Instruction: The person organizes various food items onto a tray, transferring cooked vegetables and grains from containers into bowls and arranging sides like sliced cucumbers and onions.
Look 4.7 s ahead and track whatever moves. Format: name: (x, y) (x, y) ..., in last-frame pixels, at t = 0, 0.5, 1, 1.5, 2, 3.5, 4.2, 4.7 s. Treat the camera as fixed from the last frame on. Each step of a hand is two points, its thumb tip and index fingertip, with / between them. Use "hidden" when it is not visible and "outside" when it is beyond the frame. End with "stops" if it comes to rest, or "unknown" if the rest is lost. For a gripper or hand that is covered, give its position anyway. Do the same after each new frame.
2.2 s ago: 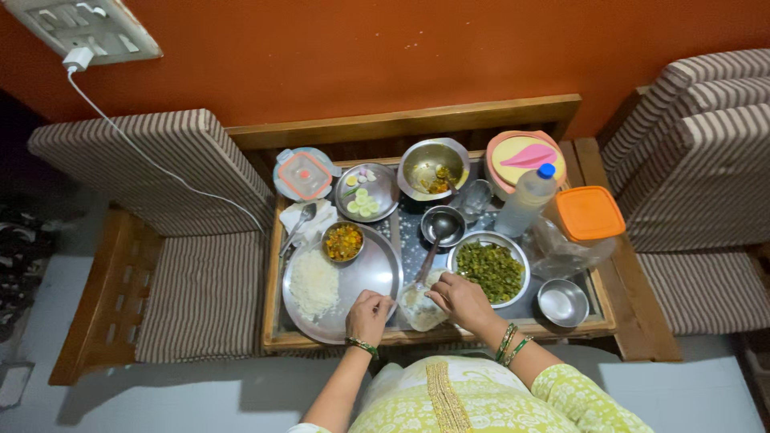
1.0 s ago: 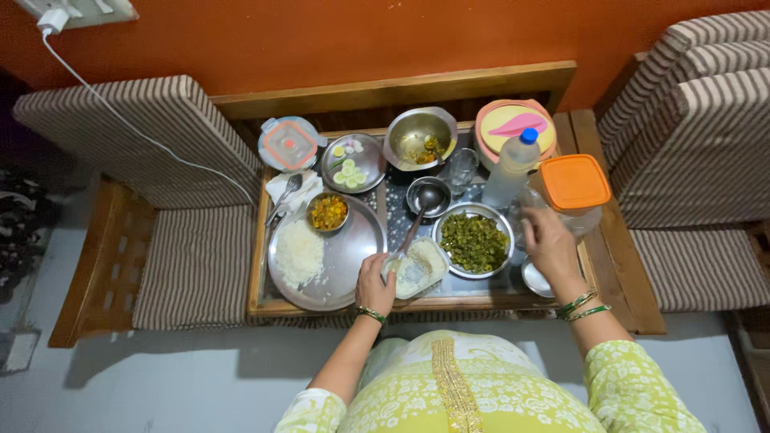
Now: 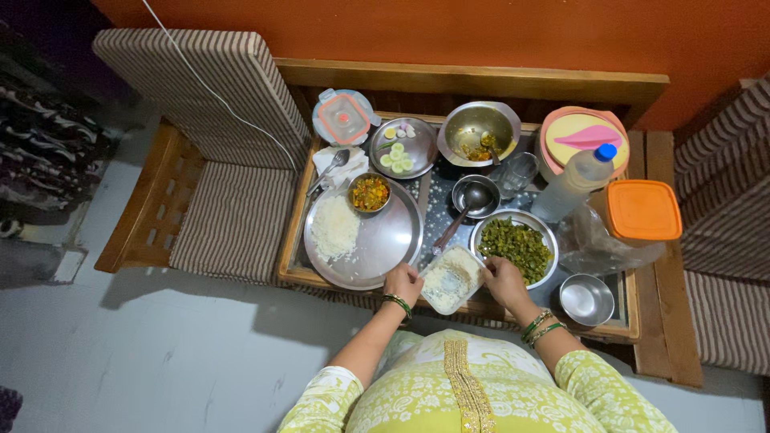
clear rectangular rice container: (450, 280) (457, 285) (471, 291) (484, 279) (468, 199) (417, 144) (398, 164) (407, 167)
left hand: (420, 279)/(414, 277) (426, 286)/(419, 285) (441, 291)/(433, 291) (449, 276)/(442, 273) (414, 249)/(409, 230) (380, 202)/(375, 186) (387, 176)/(385, 172) (395, 178)/(391, 173)
right hand: (482, 269)/(483, 267) (488, 270)/(489, 271) (504, 277)/(506, 277) (519, 265)/(521, 266) (505, 190)/(507, 193) (440, 120)/(441, 119) (436, 139)/(444, 145) (461, 162)/(462, 162)

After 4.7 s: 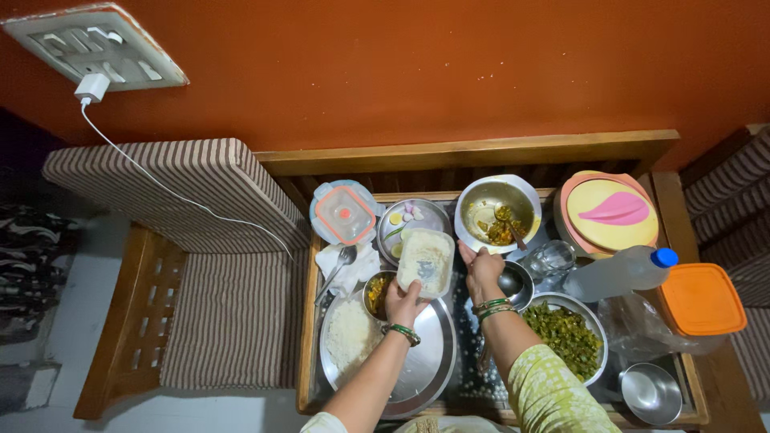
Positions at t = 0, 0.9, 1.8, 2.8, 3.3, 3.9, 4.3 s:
clear rectangular rice container: (426, 262) (443, 258) (462, 254) (464, 250) (477, 262) (488, 263) (488, 263)
steel ladle: (508, 286) (508, 286) (529, 299) (535, 335) (530, 367) (526, 375) (527, 401)
small empty steel bowl: (510, 285) (510, 285) (508, 285) (495, 304) (492, 324) (495, 327) (491, 333)
large steel curry bowl: (498, 214) (519, 210) stops
left hand: (417, 282)/(410, 273) (436, 276)/(424, 266) (455, 274)/(436, 265) (454, 269)/(442, 254) (469, 284)/(461, 274) (478, 295)/(471, 282) (465, 330)/(461, 321)
right hand: (482, 248)/(481, 245) (499, 252)/(498, 250) (488, 305)/(492, 297) (491, 327)/(492, 328) (490, 354)/(492, 353) (490, 346)/(494, 345) (501, 384)/(516, 364)

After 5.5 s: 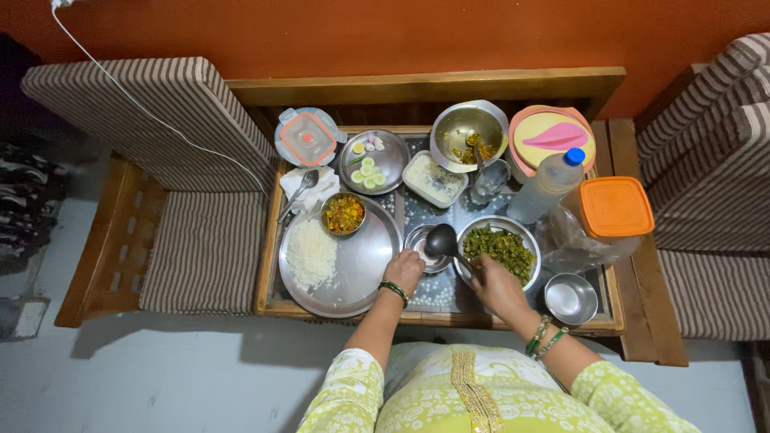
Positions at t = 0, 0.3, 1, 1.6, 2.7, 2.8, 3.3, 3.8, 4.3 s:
clear lid with pink rim: (307, 138) (307, 138) (307, 138) (307, 138) (307, 138) (306, 132) (308, 134) (346, 160) (387, 189)
steel ladle: (458, 255) (448, 265) (441, 261) (436, 263) (430, 252) stops
left hand: (416, 268)/(418, 268) (412, 273)/(414, 272) (420, 290)/(417, 287) (402, 306)/(401, 296) (277, 261)/(283, 250) (267, 258)/(273, 248) (267, 240)/(274, 229) (329, 207)/(322, 183) (378, 196)/(372, 169)
right hand: (474, 279)/(478, 264) (460, 283)/(462, 269) (461, 276)/(464, 262) (452, 278)/(450, 273) (319, 167)/(315, 148) (318, 162)/(313, 147) (307, 157)/(305, 150) (347, 185)/(349, 175) (393, 220)/(396, 208)

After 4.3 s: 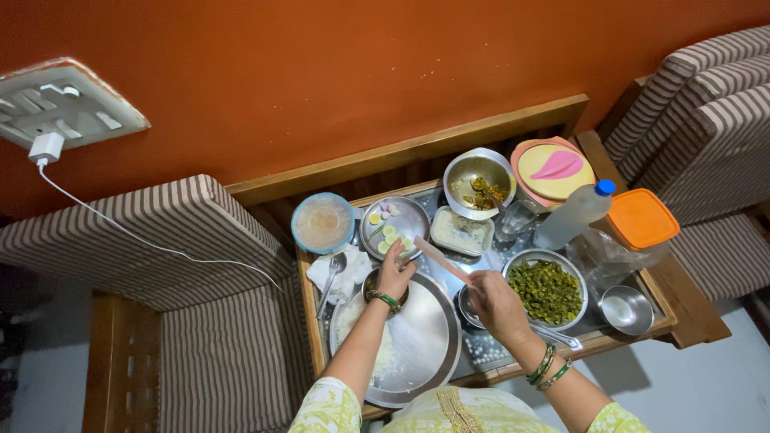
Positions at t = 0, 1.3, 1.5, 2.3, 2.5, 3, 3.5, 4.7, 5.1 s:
clear lid with pink rim: (443, 261) (490, 252) (470, 251) (459, 249) (459, 247) stops
left hand: (414, 265)/(398, 240) (444, 258)/(445, 252) (425, 246)/(429, 249) (418, 248)/(414, 243) (420, 246)/(416, 241) (419, 243)/(414, 239) (419, 243)/(414, 239) (468, 272)/(458, 238) (449, 285)/(440, 249)
right hand: (471, 293)/(473, 281) (528, 261)/(531, 259) (513, 255)/(512, 254) (495, 256)/(493, 256) (494, 256)/(494, 256) (492, 250)/(495, 249) (492, 251)/(494, 250) (464, 263)/(464, 239) (450, 271)/(453, 240)

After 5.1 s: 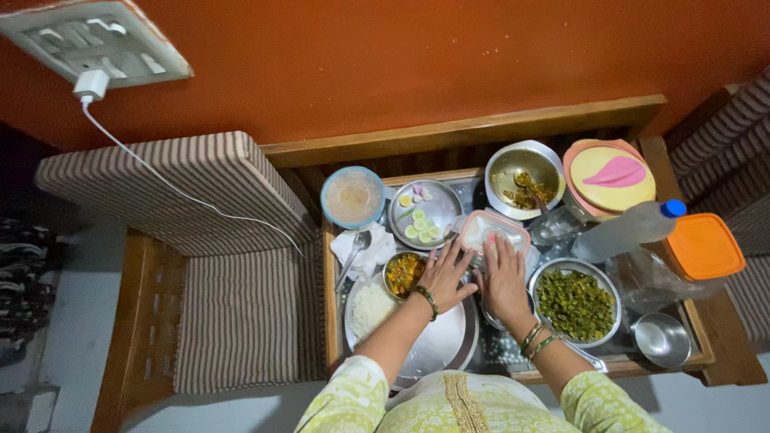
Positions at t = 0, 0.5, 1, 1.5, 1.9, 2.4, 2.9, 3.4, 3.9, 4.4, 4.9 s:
left hand: (475, 288)/(471, 250) (422, 322)/(414, 281) (393, 336)/(390, 294) (380, 335)/(375, 293) (381, 316)/(374, 278) (371, 286)/(362, 254) (383, 260)/(374, 227) (381, 262)/(372, 231) stops
right hand: (479, 275)/(487, 243) (431, 317)/(439, 286) (398, 330)/(406, 298) (396, 329)/(403, 298) (398, 311)/(401, 277) (386, 243)/(391, 217) (390, 212)/(399, 194) (392, 212)/(400, 198) (411, 211)/(409, 193) (417, 222)/(410, 199) (428, 211)/(427, 204)

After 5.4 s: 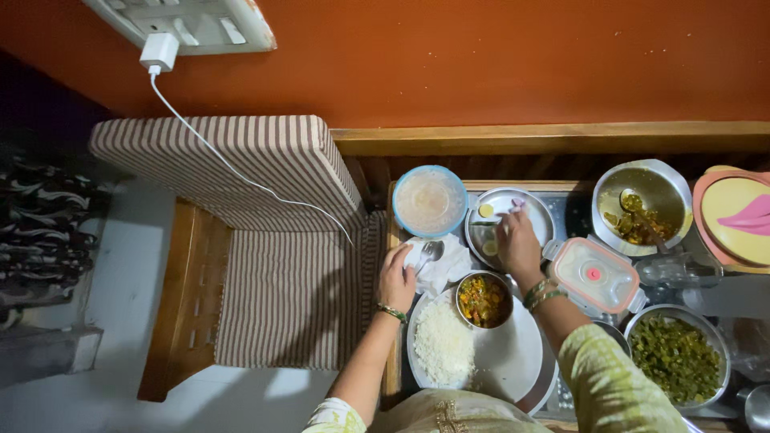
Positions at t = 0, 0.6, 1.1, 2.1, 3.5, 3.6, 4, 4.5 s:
steel spoon: (425, 259) (425, 259) (419, 258) (423, 257) (461, 334) (461, 333) (461, 337) (476, 347)
steel fork: hidden hidden hidden (414, 257) (451, 339) (451, 340) (451, 340) (435, 327)
left hand: (410, 267)/(411, 245) (409, 284)/(402, 271) (409, 284)/(399, 275) (410, 279)/(408, 276) (451, 377)/(448, 370) (451, 378)/(448, 368) (444, 357)/(446, 359) (438, 358)/(438, 357)
right hand: (498, 227)/(500, 222) (469, 328)/(467, 313) (469, 374)/(464, 354) (457, 376)/(452, 357) (456, 352)/(455, 349) (456, 353)/(455, 349) (455, 357)/(454, 352) (470, 364)/(467, 362)

